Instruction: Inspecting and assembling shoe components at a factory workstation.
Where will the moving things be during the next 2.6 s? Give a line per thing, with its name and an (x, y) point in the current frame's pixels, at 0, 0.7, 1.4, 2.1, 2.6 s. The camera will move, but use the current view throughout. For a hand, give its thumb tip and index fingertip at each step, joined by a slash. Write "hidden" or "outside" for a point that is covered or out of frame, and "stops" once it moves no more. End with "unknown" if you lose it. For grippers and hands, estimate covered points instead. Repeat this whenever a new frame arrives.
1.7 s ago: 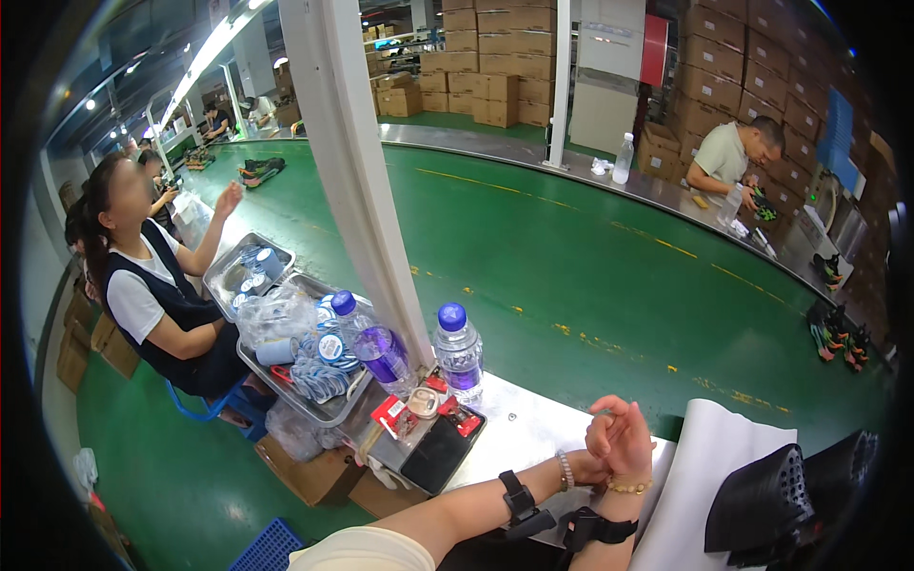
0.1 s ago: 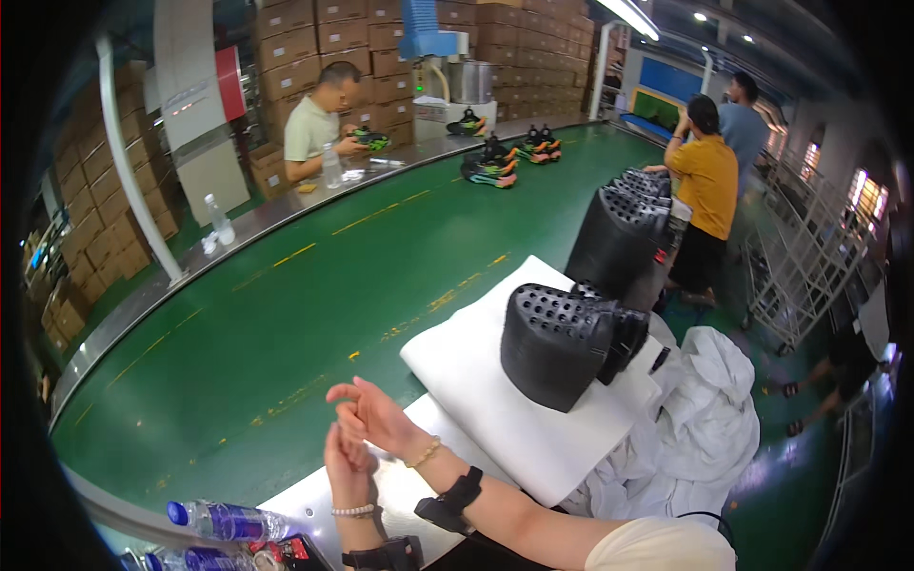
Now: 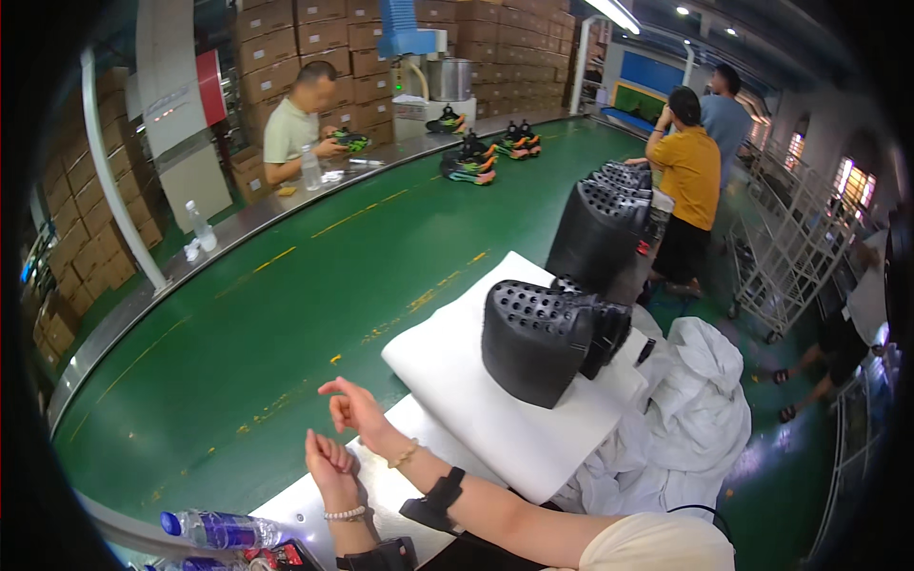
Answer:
left hand: (307, 431)/(322, 451) (301, 433)/(318, 424) stops
right hand: (340, 378)/(318, 393) (304, 427)/(308, 441) stops

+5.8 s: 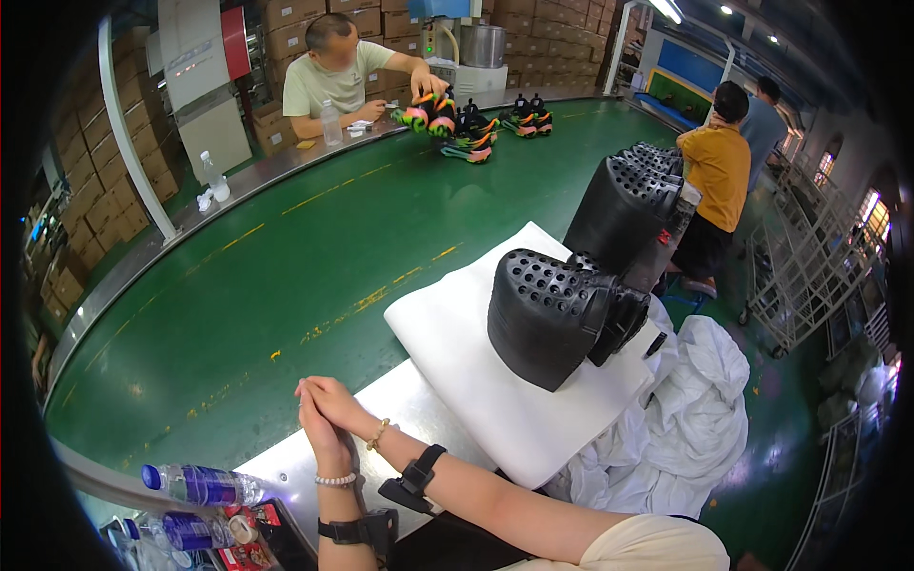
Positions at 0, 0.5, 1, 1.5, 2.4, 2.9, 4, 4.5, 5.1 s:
black sneaker with orange and green sole: (417, 114) (417, 114) (417, 114) (417, 114) (359, 244) (306, 318) (300, 345) (304, 350) (308, 360)
black sneaker with orange and green sole: (443, 114) (443, 114) (443, 114) (420, 156) (393, 214) (305, 322) stops
black perforated shoe insert: (551, 285) (551, 285) (551, 285) (551, 285) (551, 285) (551, 285) (561, 243) (395, 307) (294, 339)
left hand: (300, 391)/(314, 379) (298, 391)/(316, 381) (307, 383)/(318, 387) (343, 391)/(352, 398) (351, 401)/(359, 409) (314, 382)/(323, 381) (337, 339)/(335, 342) (324, 345)/(323, 350) (283, 330)/(281, 342)

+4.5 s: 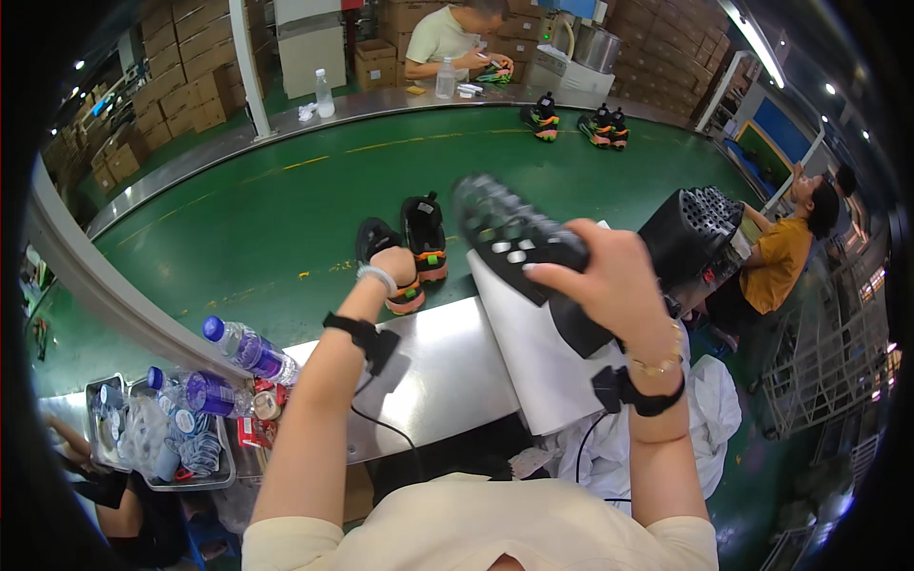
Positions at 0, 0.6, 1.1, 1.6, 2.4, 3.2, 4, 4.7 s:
black sneaker with orange and green sole: (387, 261) (389, 272) (371, 246) (355, 256) (334, 267) stops
black sneaker with orange and green sole: (424, 237) (424, 237) (424, 237) (424, 237) (424, 237) (394, 262) (381, 264) (364, 257)
black perforated shoe insert: (517, 238) (387, 248) hidden hidden hidden hidden hidden hidden
black perforated shoe insert: (656, 298) (656, 298) (656, 298) (656, 298) (647, 293) (687, 271) (391, 259) (378, 263)
left hand: (408, 262)/(404, 267) (378, 238)/(366, 249) (370, 240)/(365, 255) (362, 258)/(355, 247) (379, 219)/(375, 205) (398, 282)/(397, 284) (380, 300)/(381, 280) (383, 299)/(377, 289)
right hand: (544, 270)/(571, 246) (385, 266)/(411, 255) (376, 257)/(379, 264) (355, 291)/(362, 273) (661, 320)/(674, 298) (682, 308)/(706, 288) (397, 263)/(414, 252) (380, 266)/(384, 263)

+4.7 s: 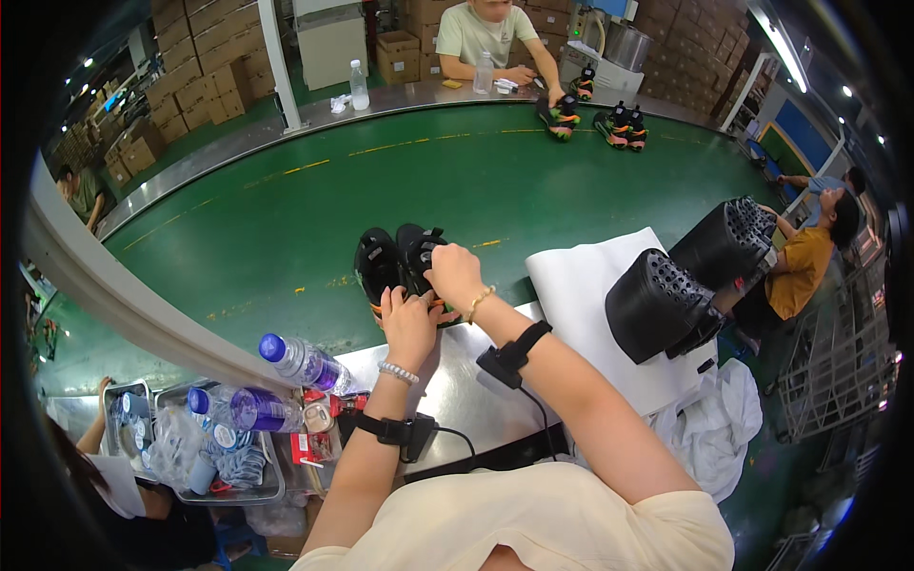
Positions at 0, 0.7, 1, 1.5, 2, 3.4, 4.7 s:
black sneaker with orange and green sole: (377, 266) (377, 266) (377, 266) (367, 278) (368, 279) (326, 303) (326, 303)
black sneaker with orange and green sole: (421, 264) (408, 266) (407, 266) (409, 278) (421, 270) (369, 285) (369, 285)
small red drink carton: (310, 447) (310, 447) (310, 447) (310, 447) (310, 447) (313, 443) (701, 494)
left hand: (437, 307)/(430, 295) (424, 310)/(415, 303) (424, 312)/(416, 299) (394, 324)/(368, 299) (398, 361)/(387, 348) (317, 451)/(295, 432) (685, 515)/(725, 483)
right hand: (433, 272)/(438, 268) (419, 271)/(420, 268) (416, 268)/(415, 264) (413, 285)/(419, 274) (434, 355)/(431, 326) (433, 339)/(432, 328) (431, 340)/(430, 331)

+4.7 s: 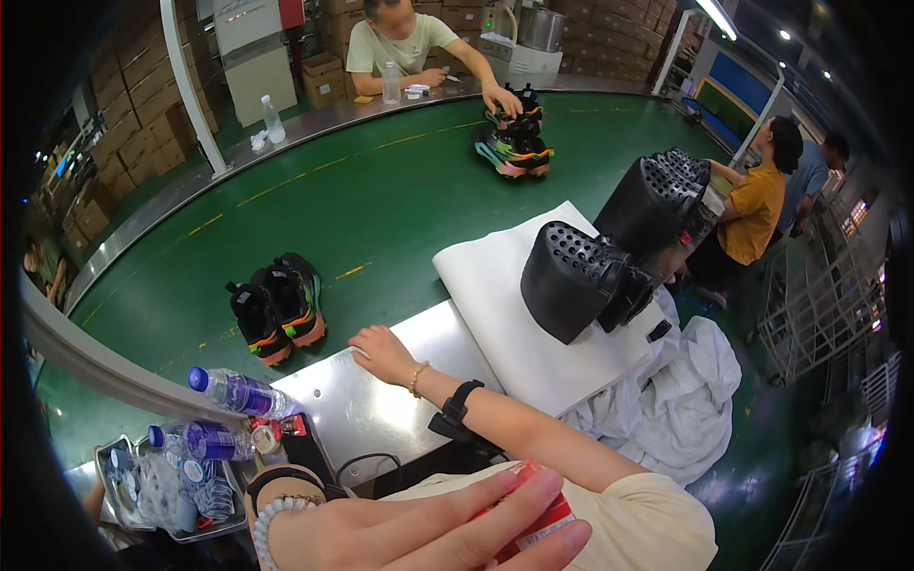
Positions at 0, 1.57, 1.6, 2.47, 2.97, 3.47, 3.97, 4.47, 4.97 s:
black sneaker with orange and green sole: (507, 157) (507, 157) (507, 157) (507, 157) (507, 157) (507, 157) (507, 157) (453, 154) (400, 199)
black sneaker with orange and green sole: (531, 150) (531, 150) (531, 150) (531, 150) (531, 150) (531, 150) (531, 150) (498, 157) (439, 193)
small red drink carton: (526, 514) (404, 555) (400, 556) (272, 495) (257, 470) stops
left hand: (527, 534)/(562, 504) outside outside (294, 521)/(240, 476) (262, 475)/(237, 462) (334, 329)/(324, 292) (475, 184)/(469, 160) (488, 183)/(485, 164) (437, 215)/(417, 210)
right hand: (356, 354)/(354, 346) (360, 350)/(359, 342) (361, 349)/(359, 341) (364, 346)/(361, 337) (360, 345)/(358, 336) (460, 433)/(434, 416) (739, 387)/(728, 380) (713, 392)/(703, 389) (711, 374)/(699, 373)

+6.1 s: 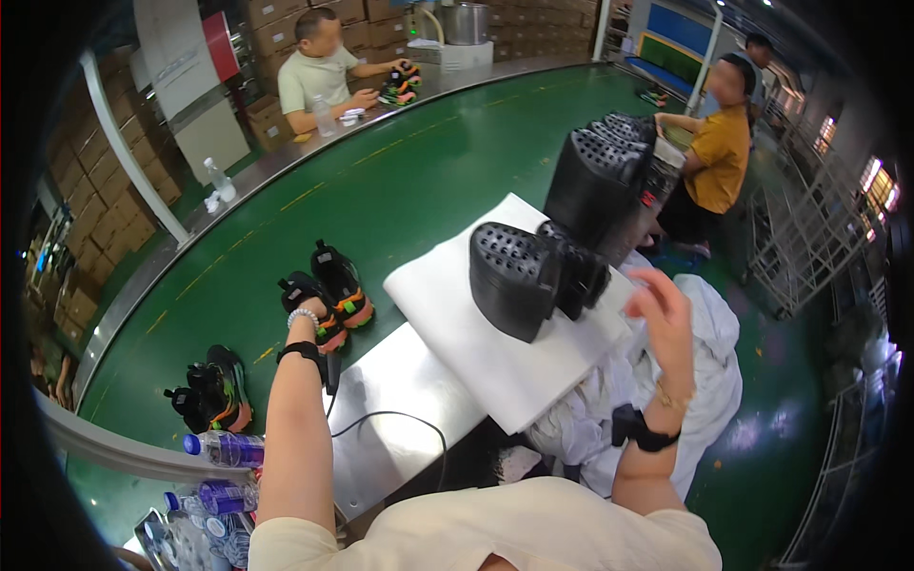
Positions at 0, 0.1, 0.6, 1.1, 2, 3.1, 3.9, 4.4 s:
black sneaker with orange and green sole: (311, 310) (319, 311) (320, 325) (319, 327) (302, 333) (299, 334) (291, 339) (256, 351)
black sneaker with orange and green sole: (341, 284) (341, 284) (341, 284) (341, 284) (341, 284) (341, 284) (341, 284) (289, 318)
black perforated shoe insert: (514, 254) (514, 254) (526, 249) (363, 300) (303, 317) hidden hidden hidden
left hand: (334, 301)/(332, 294) (343, 303)/(342, 297) (327, 316)/(327, 312) (299, 306)/(285, 290) (288, 317)/(292, 319) (314, 335)/(290, 320) (274, 329)/(258, 313) (291, 327)/(289, 328)
right hand: (638, 289)/(632, 277) (601, 268)/(608, 256) (547, 267)/(578, 245) (375, 301)/(399, 276) (300, 335)/(312, 325) (321, 388)/(313, 359) (620, 245)/(628, 224) (573, 289)/(593, 256)

